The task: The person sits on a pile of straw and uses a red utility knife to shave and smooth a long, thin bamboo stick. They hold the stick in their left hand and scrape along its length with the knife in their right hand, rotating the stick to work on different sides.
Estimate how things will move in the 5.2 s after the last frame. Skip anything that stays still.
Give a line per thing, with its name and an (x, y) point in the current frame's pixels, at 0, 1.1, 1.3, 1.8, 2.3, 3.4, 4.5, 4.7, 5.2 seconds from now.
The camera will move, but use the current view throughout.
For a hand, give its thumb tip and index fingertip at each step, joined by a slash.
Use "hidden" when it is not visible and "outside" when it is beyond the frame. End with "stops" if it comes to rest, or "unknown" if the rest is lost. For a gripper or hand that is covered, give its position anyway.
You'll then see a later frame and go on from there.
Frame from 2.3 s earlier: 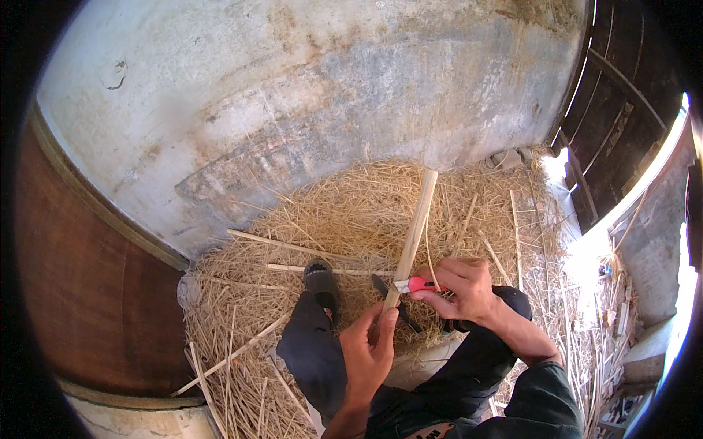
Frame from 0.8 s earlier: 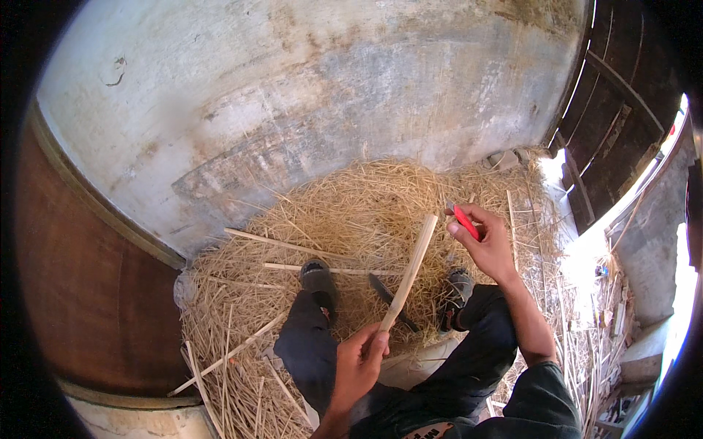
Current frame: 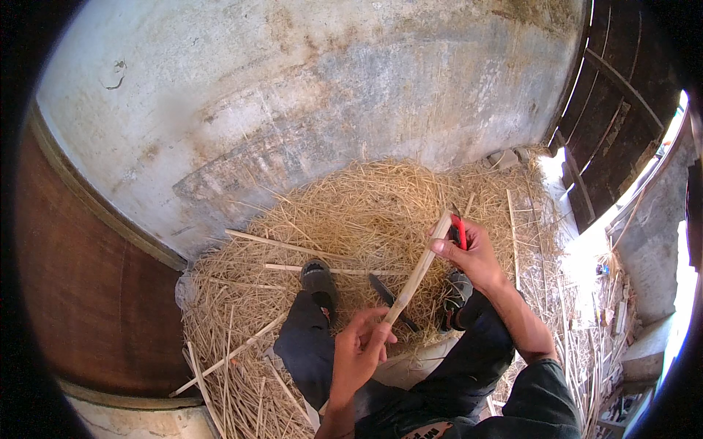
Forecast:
long thin bamboo stick: (413, 282) (399, 255) (402, 280) (380, 282) (395, 253) (387, 280) (423, 278) (400, 261) (402, 255)
red utility knife: (460, 232) (418, 274) (448, 230) (470, 216) (411, 279) (457, 222) (468, 226) (446, 246) (417, 279)
left hand: (383, 321)/(391, 314) (383, 312)/(380, 302) (383, 331)/(381, 323) (363, 337)/(364, 329) (382, 312)/(377, 302) (369, 332)/(374, 327) (386, 319)/(405, 335) (377, 316)/(389, 325) (384, 315)/(383, 320)
right hand: (431, 246)/(428, 230) (410, 284)/(413, 267) (433, 239)/(441, 224) (455, 217)/(458, 208) (401, 290)/(404, 273) (440, 230)/(443, 218) (439, 236)/(437, 226) (429, 258)/(433, 241) (410, 290)/(415, 273)

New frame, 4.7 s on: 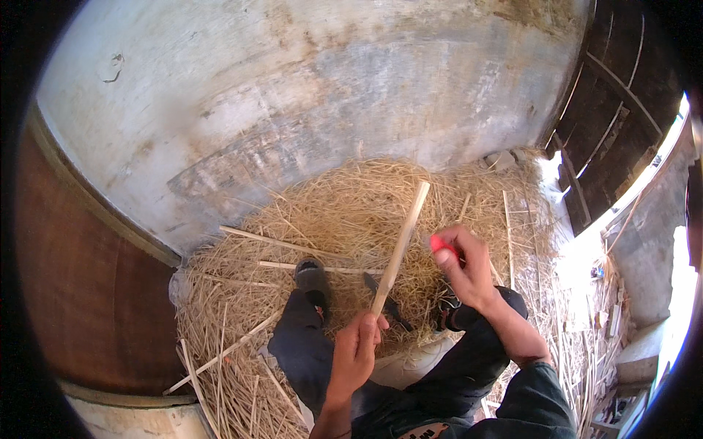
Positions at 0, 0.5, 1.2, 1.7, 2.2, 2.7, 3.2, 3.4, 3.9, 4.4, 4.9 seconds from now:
long thin bamboo stick: (395, 261) (398, 255) (394, 275) (399, 279) (385, 275) (390, 269) (401, 325) (334, 310) (376, 284) (398, 259) (384, 257)
red utility knife: (443, 247) (413, 280) (435, 260) (441, 244) (425, 274) (413, 274) (483, 153) (492, 143) (435, 178) (451, 179) (415, 232)
left hand: (372, 317)/(384, 325) (379, 316)/(377, 321) (371, 328)/(377, 341) (379, 331)/(382, 347) (362, 327)/(372, 347) (370, 324)/(378, 346) (363, 363)/(369, 382) (323, 353)/(336, 371) (360, 296)/(372, 323) (396, 265)/(404, 285) (380, 265)/(384, 289)
right hand: (425, 259)/(430, 242) (406, 291)/(411, 274) (427, 264)/(428, 248) (432, 251)/(433, 238) (417, 278)/(418, 263) (412, 278)/(419, 263) (470, 161)/(474, 159) (486, 143)/(489, 148) (416, 182)/(404, 182) (436, 178)/(425, 181) (412, 237)/(411, 224)

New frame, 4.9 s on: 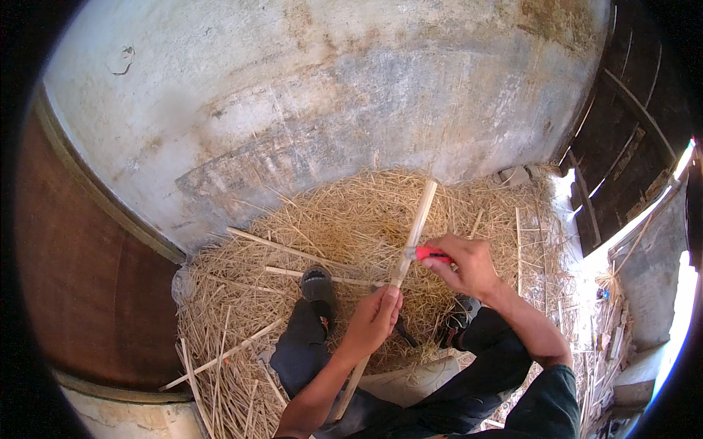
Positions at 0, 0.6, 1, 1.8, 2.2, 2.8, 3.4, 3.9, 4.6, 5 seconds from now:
long thin bamboo stick: (398, 279) (407, 298) (399, 288) (399, 280) (397, 282) (393, 286) (396, 287) (393, 294) (398, 289) (399, 285)
red utility knife: (432, 255) (470, 191) (459, 207) (443, 244) (427, 256) (438, 254) (444, 225) (469, 218) (465, 216) (429, 266)
left hand: (393, 287)/(395, 311) (400, 307)/(395, 330) (390, 297)/(400, 318) (394, 293)/(406, 285) (397, 291)/(403, 284) (388, 293)/(407, 295) (390, 300)/(404, 295) (388, 297)/(408, 304) (388, 292)/(411, 301) (389, 291)/(406, 305)
right hand: (428, 260)/(427, 246) (466, 190)/(470, 188) (457, 209)/(446, 209) (435, 253)/(437, 236) (425, 257)/(427, 244) (433, 259)/(433, 246) (437, 231)/(438, 219) (469, 216)/(470, 216) (464, 222)/(462, 216) (425, 275)/(424, 259)

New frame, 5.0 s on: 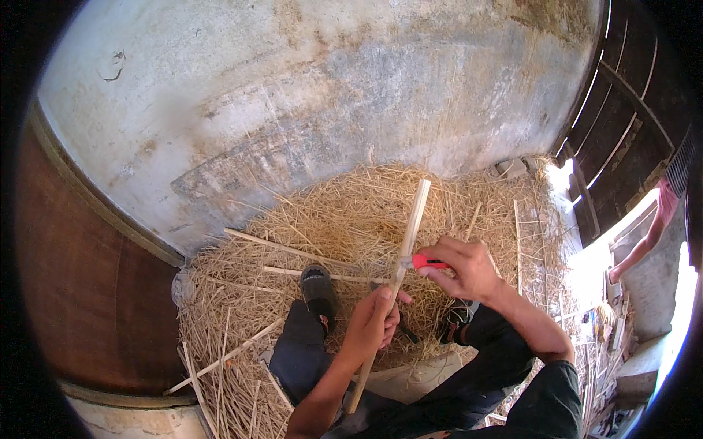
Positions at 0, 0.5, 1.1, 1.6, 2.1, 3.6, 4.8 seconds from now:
long thin bamboo stick: (397, 282) (390, 283) (410, 301) (397, 286) (388, 286) (416, 289) (399, 288)
red utility knife: (427, 262) (419, 265) (511, 162) (424, 264) (414, 261) (462, 210) (439, 245)
left hand: (387, 289)/(405, 302) (386, 292)/(390, 317) (403, 313)/(401, 334) (393, 293)/(396, 316) (387, 295)/(390, 317) (411, 299)/(413, 320) (398, 302)/(399, 320)
right hand: (423, 272)/(422, 255) (413, 275)/(414, 259) (498, 163)/(498, 156) (418, 274)/(418, 258) (413, 267)/(414, 255) (444, 214)/(435, 214) (437, 247)/(437, 234)

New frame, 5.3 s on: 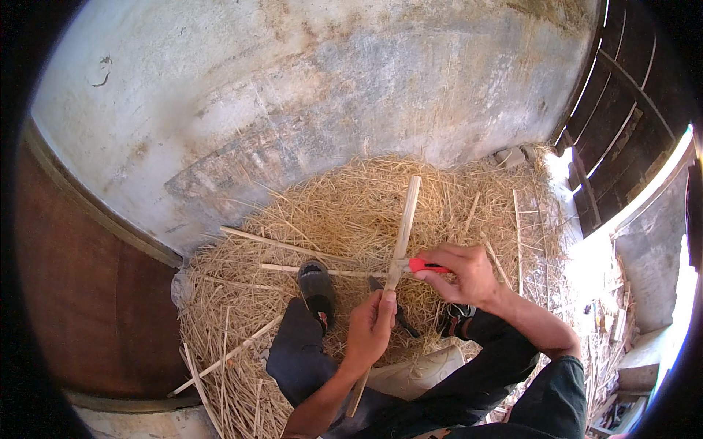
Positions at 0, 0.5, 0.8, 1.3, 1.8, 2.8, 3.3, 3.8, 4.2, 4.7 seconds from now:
long thin bamboo stick: (391, 283) (387, 286) (393, 286) (393, 286) (386, 284) (393, 287) (392, 289) (388, 285) (414, 304) (397, 286)
red utility knife: (426, 266) (416, 267) (436, 232) (425, 265) (416, 250) (427, 249) (478, 189) (414, 264) (490, 168) (430, 264)
left hand: (390, 294)/(391, 314) (387, 297)/(389, 314) (392, 302)/(393, 323) (392, 298)/(393, 318) (387, 298)/(388, 315) (393, 298)/(396, 311) (394, 301)/(393, 314) (392, 297)/(393, 307) (409, 314)/(406, 325) (393, 294)/(396, 317)
right hand: (421, 271)/(421, 257) (410, 277)/(412, 261) (438, 226)/(441, 210) (418, 274)/(419, 258) (418, 249)/(417, 235) (423, 258)/(423, 245) (468, 191)/(469, 182) (412, 273)/(410, 257) (479, 177)/(481, 171) (424, 272)/(424, 256)

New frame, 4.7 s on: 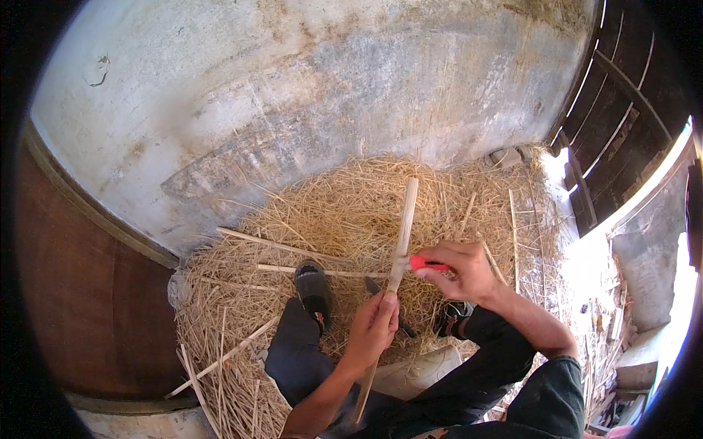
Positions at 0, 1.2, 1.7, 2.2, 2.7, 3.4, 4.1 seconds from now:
long thin bamboo stick: (393, 285) (398, 279) (415, 282) (416, 284) (421, 281) (415, 275) (405, 274)
red utility knife: (426, 263) (464, 219) (467, 219) (474, 211) (483, 210) (487, 210) (481, 208)
left hand: (390, 294)/(393, 316) (392, 292)/(406, 288) (409, 300)/(417, 293) (403, 297)/(419, 297) (408, 302)/(420, 299) (404, 300)/(419, 306) (395, 300)/(408, 312)
right hand: (420, 271)/(420, 256) (458, 198)/(439, 214) (443, 218)/(435, 213) (451, 208)/(456, 217) (459, 204)/(455, 204) (467, 204)/(460, 193) (469, 221)/(464, 208)

